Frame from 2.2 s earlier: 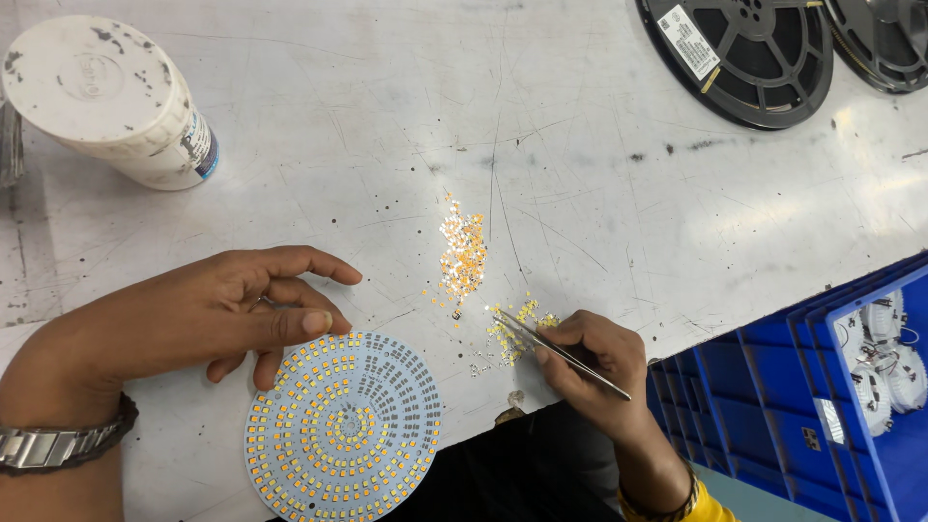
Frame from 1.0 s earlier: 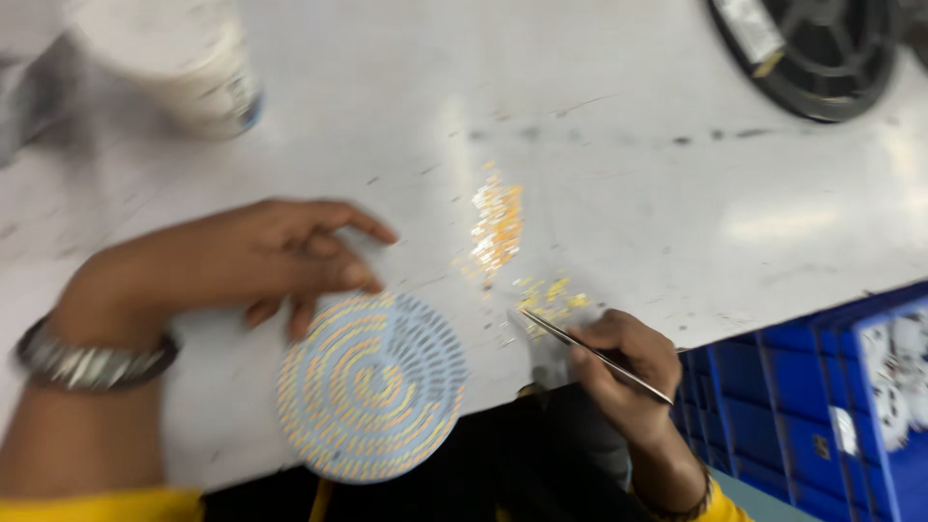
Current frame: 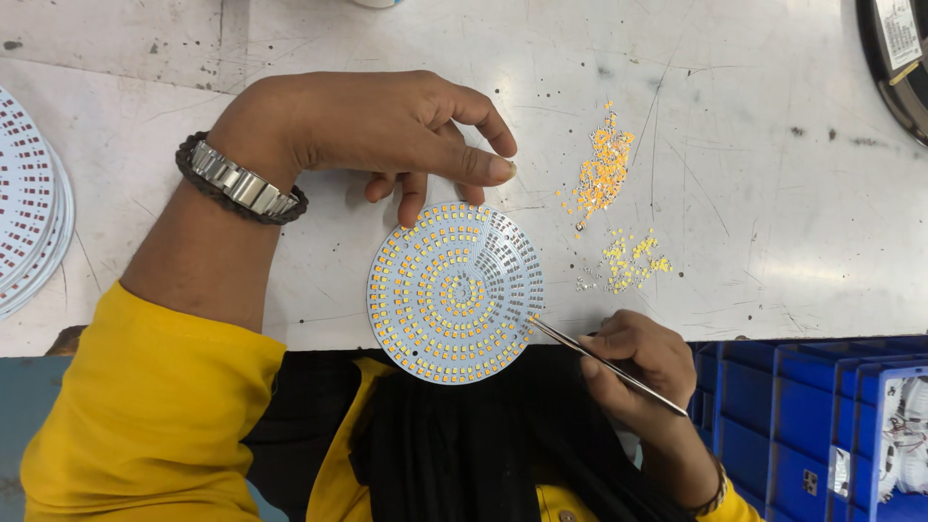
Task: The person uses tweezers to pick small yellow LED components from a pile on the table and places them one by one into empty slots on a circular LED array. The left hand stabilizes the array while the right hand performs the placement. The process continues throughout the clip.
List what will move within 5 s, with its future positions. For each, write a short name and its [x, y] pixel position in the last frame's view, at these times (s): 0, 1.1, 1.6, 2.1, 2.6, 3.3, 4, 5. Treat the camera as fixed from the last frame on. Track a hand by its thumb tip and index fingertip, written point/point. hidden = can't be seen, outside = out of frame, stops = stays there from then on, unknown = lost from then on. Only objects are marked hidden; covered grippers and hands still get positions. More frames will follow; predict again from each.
metal tweezers: [608, 365] [629, 313] [611, 315] [616, 314] [574, 363] [653, 277] [607, 312] [691, 282]
left hand: [504, 175]/[497, 158] [490, 194]/[489, 171] [488, 203]/[479, 180] [487, 202]/[482, 179] [502, 186]/[501, 165] [489, 198]/[485, 174] [491, 196]/[487, 174] [476, 202]/[483, 182]
right hand: [577, 359]/[590, 348] [602, 301]/[608, 292] [588, 304]/[600, 290] [595, 306]/[604, 295] [546, 361]/[554, 345] [629, 266]/[635, 256] [577, 307]/[590, 291] [719, 291]/[700, 298]

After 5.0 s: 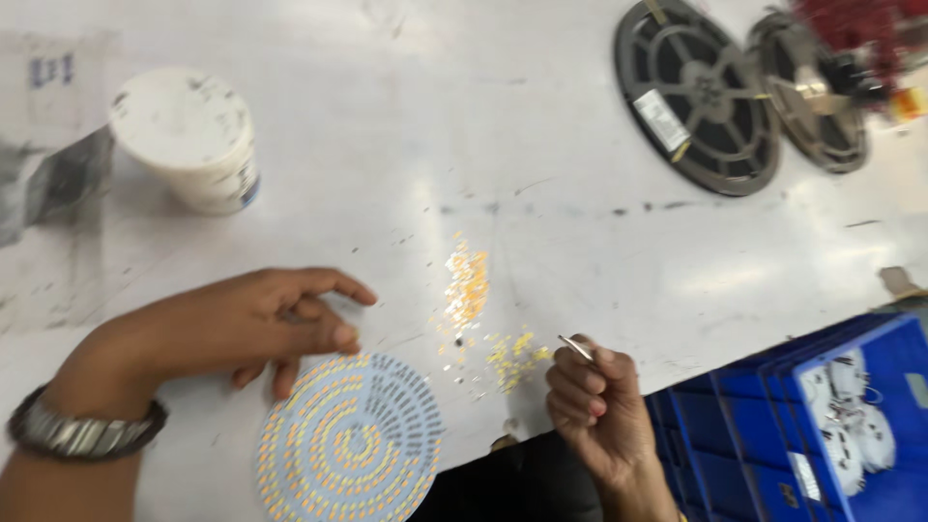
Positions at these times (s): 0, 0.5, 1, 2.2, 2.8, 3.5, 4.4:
metal tweezers: [579, 349] [566, 397] [533, 425] [519, 447] [494, 447] [533, 389] [536, 392]
right hand: [603, 352]/[590, 362] [555, 392]/[548, 387] [505, 422]/[513, 405] [497, 452]/[499, 436] [470, 458]/[472, 440] [509, 387]/[513, 373] [511, 392]/[516, 375]

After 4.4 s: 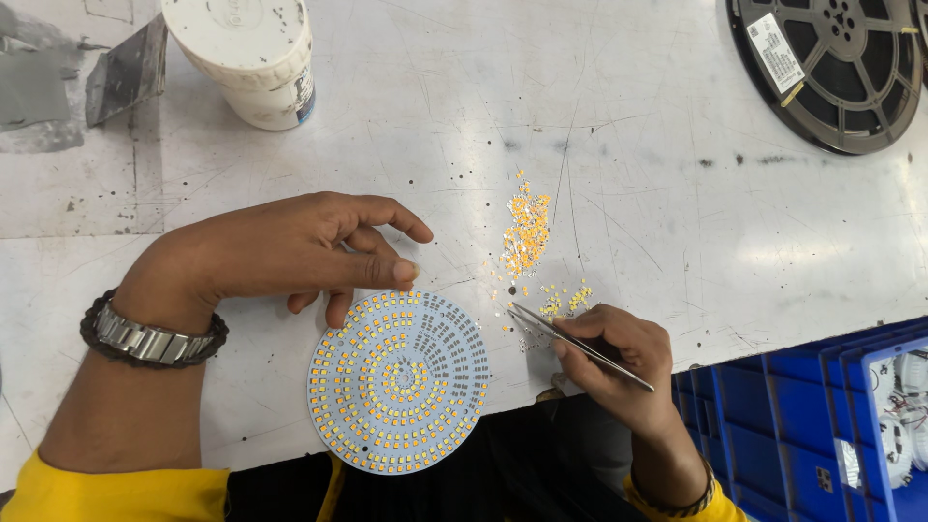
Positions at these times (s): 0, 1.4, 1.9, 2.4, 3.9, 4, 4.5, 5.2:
metal tweezers: [583, 348] [607, 324] [595, 331] [569, 359] [704, 226] [721, 229] [606, 409] [595, 360]
right hand: [556, 345]/[563, 328] [579, 319]/[587, 310] [568, 331]/[578, 318] [540, 364]/[544, 350] [733, 238]/[716, 234] [753, 245]/[738, 234] [586, 408]/[589, 391] [568, 353]/[577, 339]

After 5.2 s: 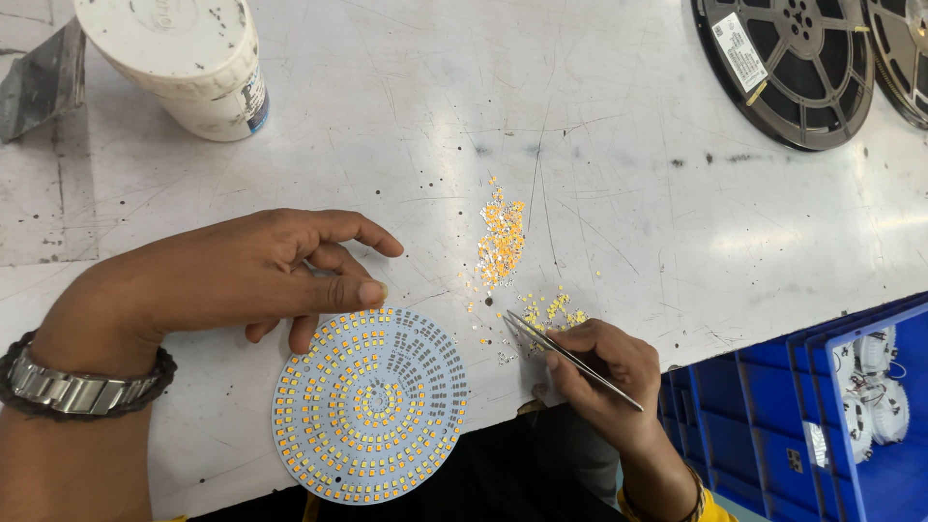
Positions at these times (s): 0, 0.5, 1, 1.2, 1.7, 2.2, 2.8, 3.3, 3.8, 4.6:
metal tweezers: [574, 361] [554, 414] [554, 440] [552, 437] [542, 420] [604, 383] [576, 367] [578, 376] [546, 445] [598, 395]
left hand: [399, 293]/[396, 260] [395, 281]/[405, 241] [391, 279]/[407, 238] [393, 277]/[406, 236] [393, 277]/[407, 237] [400, 288]/[399, 248] [382, 293]/[376, 259] [378, 298]/[375, 263] [387, 282]/[402, 240] [389, 294]/[388, 256]
right hand: [547, 355]/[556, 340] [527, 408]/[538, 398] [525, 437]/[539, 424] [522, 435]/[534, 422] [514, 423]/[523, 406] [573, 373]/[583, 367] [550, 366]/[560, 352] [551, 370]/[563, 360] [519, 439]/[529, 426] [570, 388]/[582, 380]

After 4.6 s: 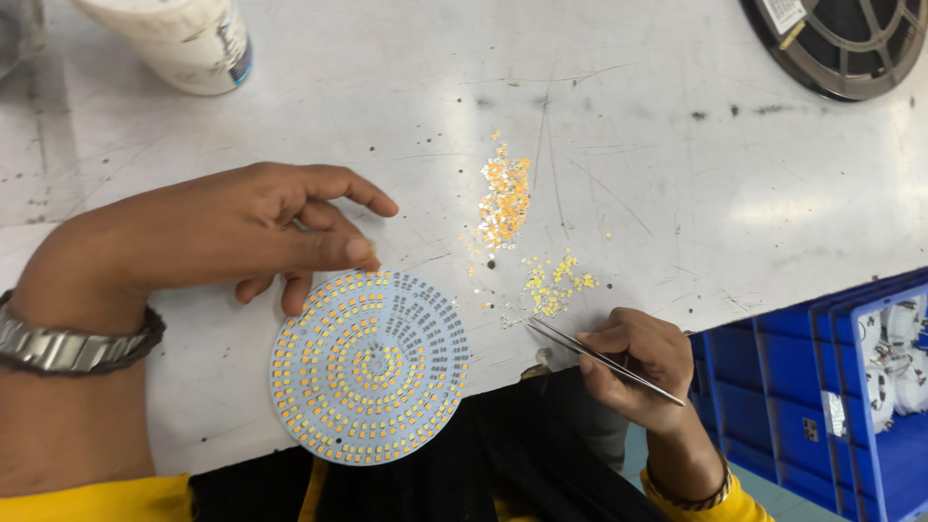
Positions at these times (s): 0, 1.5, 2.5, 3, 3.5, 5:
metal tweezers: [606, 361] [550, 400] [602, 354] [605, 355] [553, 393] [576, 370]
left hand: [388, 255]/[389, 220] [390, 254]/[395, 216] [373, 264]/[371, 228] [375, 262]/[391, 226] stops
right hand: [578, 354]/[590, 346] [520, 399]/[529, 387] [575, 348]/[589, 340] [575, 354]/[586, 344] [522, 393]/[530, 380] [550, 372]/[558, 361]

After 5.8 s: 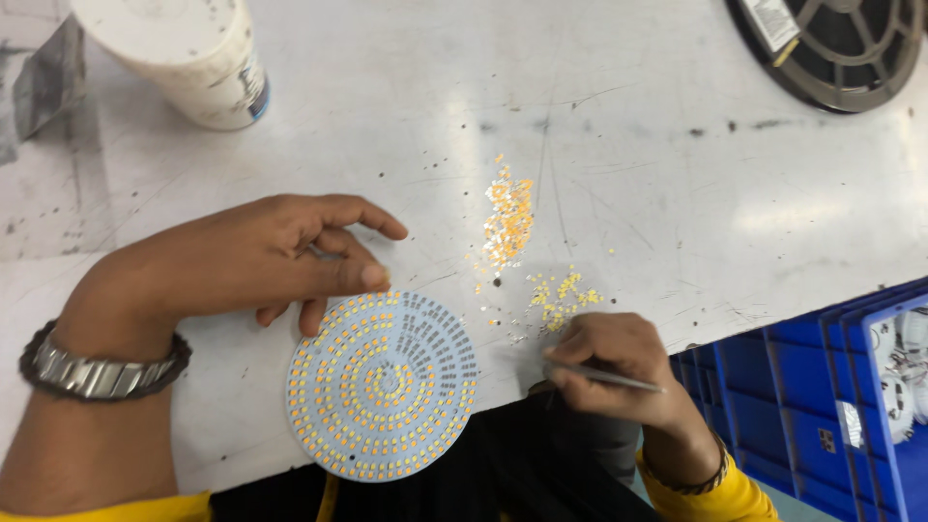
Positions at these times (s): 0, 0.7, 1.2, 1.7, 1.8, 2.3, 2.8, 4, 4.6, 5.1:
metal tweezers: [602, 376] [603, 323] [573, 376] [561, 376] [561, 378] [612, 314] [610, 315] [591, 338] [576, 352] [583, 346]
left hand: [395, 274]/[403, 240] [380, 281]/[384, 250] [399, 269]/[408, 231] [405, 270]/[410, 229] [404, 272]/[407, 233] [389, 281]/[387, 248] [391, 281]/[389, 247] [401, 275]/[407, 236] stops
right hand: [555, 373]/[564, 363] [575, 322]/[584, 312] [552, 381]/[559, 368] [538, 387]/[538, 372] [542, 387]/[545, 370] [585, 312]/[594, 302] [583, 313]/[589, 303] [560, 344]/[568, 332] [550, 359]/[556, 340] [554, 348]/[561, 333]

